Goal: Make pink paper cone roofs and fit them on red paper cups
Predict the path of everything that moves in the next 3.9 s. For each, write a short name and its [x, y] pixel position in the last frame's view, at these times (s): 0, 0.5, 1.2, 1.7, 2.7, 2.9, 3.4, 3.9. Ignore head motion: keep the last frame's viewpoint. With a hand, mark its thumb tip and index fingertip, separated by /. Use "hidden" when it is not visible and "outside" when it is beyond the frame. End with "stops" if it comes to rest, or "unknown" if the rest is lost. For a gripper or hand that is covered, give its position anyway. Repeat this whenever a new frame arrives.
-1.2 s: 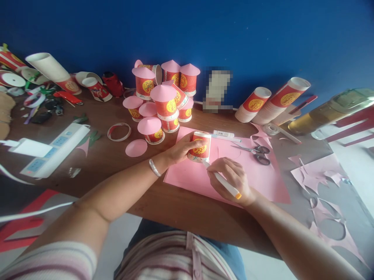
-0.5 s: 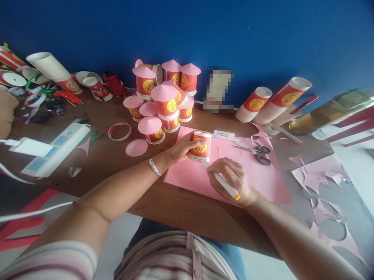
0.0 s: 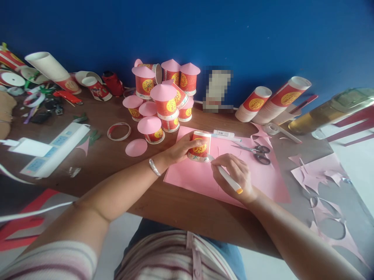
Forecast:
white marker pen with orange end: [230, 180] [227, 179] [224, 182] [224, 188] [223, 185] [224, 185] [222, 189] [221, 188]
right hand: [215, 164]/[213, 167] [214, 164]/[211, 167] [211, 168]/[208, 172] [210, 173]/[207, 178] [211, 171]/[208, 175] [212, 171]/[209, 175] [209, 172]/[207, 178] [209, 172]/[206, 177]

